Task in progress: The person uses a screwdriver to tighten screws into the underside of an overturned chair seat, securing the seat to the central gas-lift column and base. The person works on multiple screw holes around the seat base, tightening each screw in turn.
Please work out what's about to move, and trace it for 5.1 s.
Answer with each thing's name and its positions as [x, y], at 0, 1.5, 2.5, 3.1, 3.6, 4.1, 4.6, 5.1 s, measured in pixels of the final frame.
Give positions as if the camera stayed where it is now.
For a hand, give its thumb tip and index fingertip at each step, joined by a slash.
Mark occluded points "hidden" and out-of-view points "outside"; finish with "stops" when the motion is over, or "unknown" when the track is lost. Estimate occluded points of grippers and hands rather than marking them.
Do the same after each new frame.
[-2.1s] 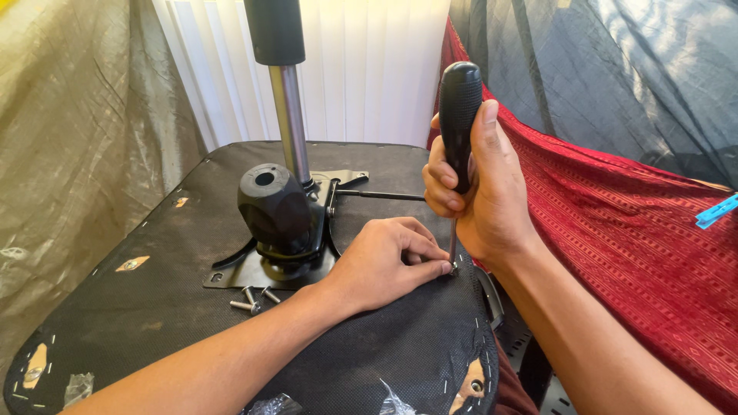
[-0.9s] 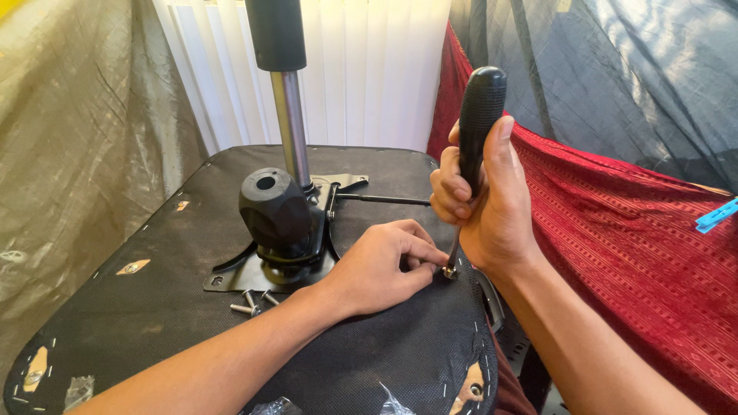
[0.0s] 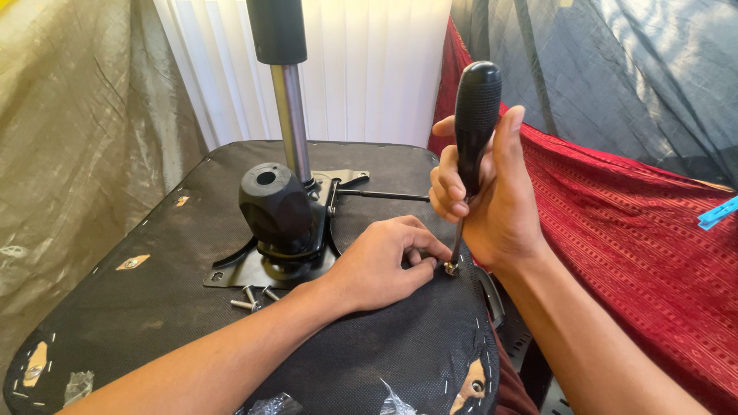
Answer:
left hand: [431, 267]/[446, 258] [432, 266]/[448, 260] [429, 264]/[444, 251] [430, 266]/[443, 257] [426, 267]/[443, 256] [427, 269]/[441, 259] [439, 276]/[440, 262] [447, 273]/[447, 264]
right hand: [530, 112]/[440, 135] [517, 121]/[462, 156] [514, 117]/[461, 148] [515, 117]/[450, 151] [519, 107]/[437, 142] [520, 121]/[447, 133] [536, 120]/[455, 142] [522, 125]/[450, 139]

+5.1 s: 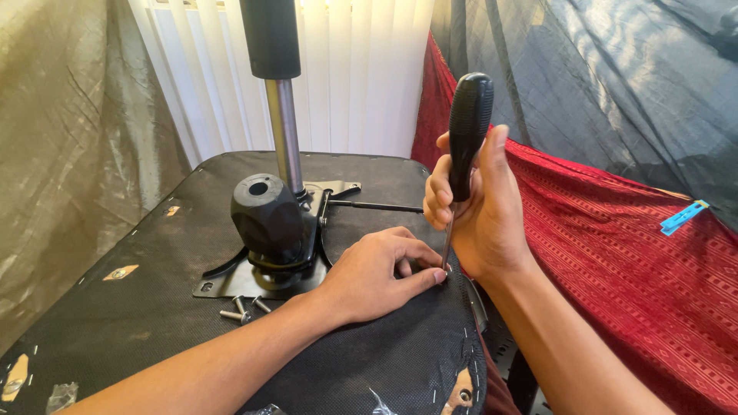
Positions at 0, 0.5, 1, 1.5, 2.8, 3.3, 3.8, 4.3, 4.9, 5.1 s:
black-handled screwdriver: [462, 163] [464, 167] [465, 171] [465, 171] [458, 170] [456, 177] [475, 171] [471, 166] [457, 161] [452, 162]
left hand: [440, 277]/[439, 268] [435, 276]/[440, 266] [431, 278]/[437, 271] [433, 282]/[438, 273] [439, 284]/[440, 270] [439, 283]/[436, 266] [434, 279]/[437, 262] [433, 271]/[439, 263] [429, 280]/[434, 261] [425, 278]/[432, 262]
right hand: [512, 134]/[443, 146] [505, 137]/[447, 146] [514, 137]/[441, 158] [512, 137]/[444, 159] [505, 145]/[442, 170] [502, 154]/[437, 193] [515, 153]/[458, 179] [500, 119]/[469, 125] [510, 108]/[441, 134] [503, 102]/[413, 127]

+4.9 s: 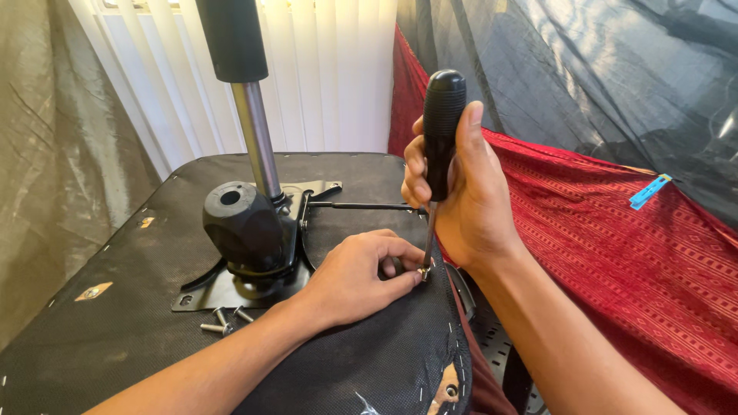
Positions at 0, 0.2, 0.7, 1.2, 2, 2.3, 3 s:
black-handled screwdriver: [438, 161] [433, 163] [422, 161] [424, 157] [424, 157] [417, 159] [428, 157]
left hand: [418, 281]/[423, 261] [414, 279]/[421, 262] [403, 276]/[413, 260] [407, 275]/[416, 259] [413, 263]/[420, 263] [406, 261]/[417, 254] [393, 257]/[407, 255]
right hand: [487, 106]/[422, 135] [479, 101]/[393, 129] [469, 108]/[401, 143] [468, 102]/[402, 144] [464, 104]/[404, 136] [453, 108]/[386, 138] [471, 109]/[409, 144]

